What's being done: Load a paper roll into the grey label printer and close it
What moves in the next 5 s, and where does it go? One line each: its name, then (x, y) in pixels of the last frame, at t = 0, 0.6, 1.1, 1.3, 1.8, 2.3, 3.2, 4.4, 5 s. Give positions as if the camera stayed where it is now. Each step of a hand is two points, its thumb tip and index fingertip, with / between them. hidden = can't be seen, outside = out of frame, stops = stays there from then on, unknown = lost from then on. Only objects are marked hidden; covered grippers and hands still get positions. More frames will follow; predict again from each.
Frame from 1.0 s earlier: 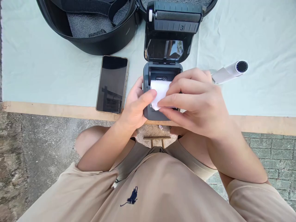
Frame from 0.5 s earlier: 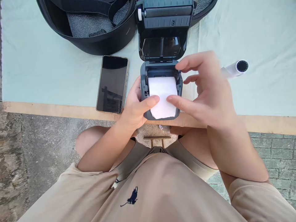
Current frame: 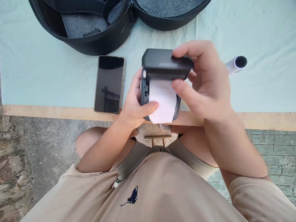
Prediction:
thick white paper roll with small core: (162, 91) (159, 114) (161, 111) (159, 111) (164, 87) (163, 88) (201, 63) (192, 67) (192, 67)
thin white paper roll with wide black core: (234, 65) (234, 65) (234, 65) (234, 65) (234, 65) (234, 65) (234, 65) (234, 65) (253, 41)
left hand: (162, 104)/(153, 72) (150, 89)/(151, 74) (133, 73)/(155, 75) (135, 74)/(152, 76) (145, 75)/(158, 75) (149, 77)/(162, 73) (140, 76)/(157, 73) (142, 77)/(157, 74) (143, 78)/(157, 74)
right hand: (170, 91)/(167, 68) (161, 100)/(162, 63) unknown

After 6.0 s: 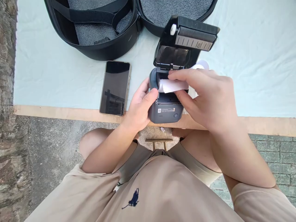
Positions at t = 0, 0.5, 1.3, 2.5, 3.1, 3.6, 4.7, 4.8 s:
thin white paper roll with wide black core: (172, 86) (172, 89) (173, 96) (168, 116) (164, 112) (169, 93) (269, 50) (258, 45)
left hand: (157, 85)/(166, 77) (159, 85)/(167, 77) (170, 109)/(161, 71) (153, 85)/(165, 80) (143, 76)/(160, 81) (150, 83)/(164, 85) (155, 84)/(168, 81) (155, 83)/(168, 81)
right hand: (180, 87)/(167, 83) (188, 82)/(182, 87) unknown

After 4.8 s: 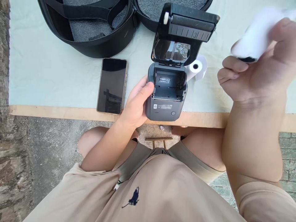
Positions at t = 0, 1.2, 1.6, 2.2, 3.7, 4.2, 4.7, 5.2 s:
thick white paper roll with small core: (194, 68) (194, 68) (196, 68) hidden (160, 88) (163, 89) (167, 91) (169, 95)
thin white paper roll with wide black core: (257, 37) (238, 50) stops
left hand: (152, 79)/(165, 77) (149, 79)/(163, 78) (149, 79)/(162, 78) (155, 79)/(164, 76) (155, 84)/(160, 77) (159, 89)/(160, 78) (166, 100)/(159, 72) (168, 113)/(144, 59)
right hand: (265, 29)/(237, 36) (195, 76)/(203, 44) (190, 79)/(188, 64) unknown

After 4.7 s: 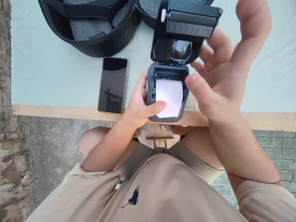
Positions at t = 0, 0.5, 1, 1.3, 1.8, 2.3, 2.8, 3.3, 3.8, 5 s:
thick white paper roll with small core: (169, 91) (170, 94) (171, 110) (166, 116) (167, 114) (164, 111) (162, 108) (169, 87) (171, 91) (205, 78)
left hand: (167, 100)/(161, 71) (170, 113)/(145, 58) (166, 107)/(146, 58) (158, 87)/(159, 73) (143, 75)/(162, 75) (137, 71)/(159, 77) (135, 69)/(164, 72) (155, 79)/(162, 66) (163, 85)/(166, 70) (158, 79)/(167, 70)

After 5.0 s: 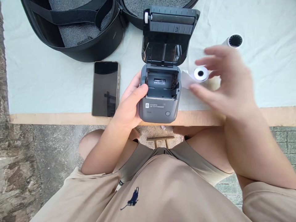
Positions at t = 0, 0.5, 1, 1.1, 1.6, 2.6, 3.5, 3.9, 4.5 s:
grey label printer: (160, 93) (160, 93) (160, 93) (159, 93) (157, 95) (156, 92) (158, 91) (154, 93) (156, 96)
thin white paper roll with wide black core: (233, 43) (228, 45) (218, 50) (173, 80) (162, 86) (153, 90) (159, 92) (154, 113) (155, 119)
left hand: (147, 81)/(155, 71) (147, 83)/(153, 70) (149, 83)/(154, 71) (149, 83)/(152, 70) (151, 86)/(152, 71) (154, 95)/(150, 71) (163, 105)/(134, 60) (144, 89)/(143, 68) (153, 95)/(156, 82)
right hand: (194, 86)/(205, 52) (214, 61)/(240, 16) (206, 78)/(202, 35) (183, 93)/(165, 66) (174, 92)/(163, 82) (160, 97)/(160, 88) (176, 80)/(171, 63) (170, 94)/(165, 83) (162, 102)/(157, 89)

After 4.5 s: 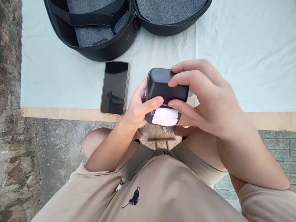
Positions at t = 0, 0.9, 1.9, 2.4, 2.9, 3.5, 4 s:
thin white paper roll with wide black core: (165, 116) (169, 110) (171, 88) (175, 94) (254, 44) (233, 51) (222, 58)
left hand: (165, 93)/(166, 82) (145, 74)/(164, 79) (157, 80)/(172, 77) (161, 85)/(173, 77) (160, 79)/(171, 77) stops
right hand: (172, 100)/(169, 88) (177, 100)/(176, 79) (186, 85)/(183, 86) (183, 96)/(180, 89) (267, 33)/(247, 38) (221, 65)/(229, 39) (219, 71)/(225, 52)

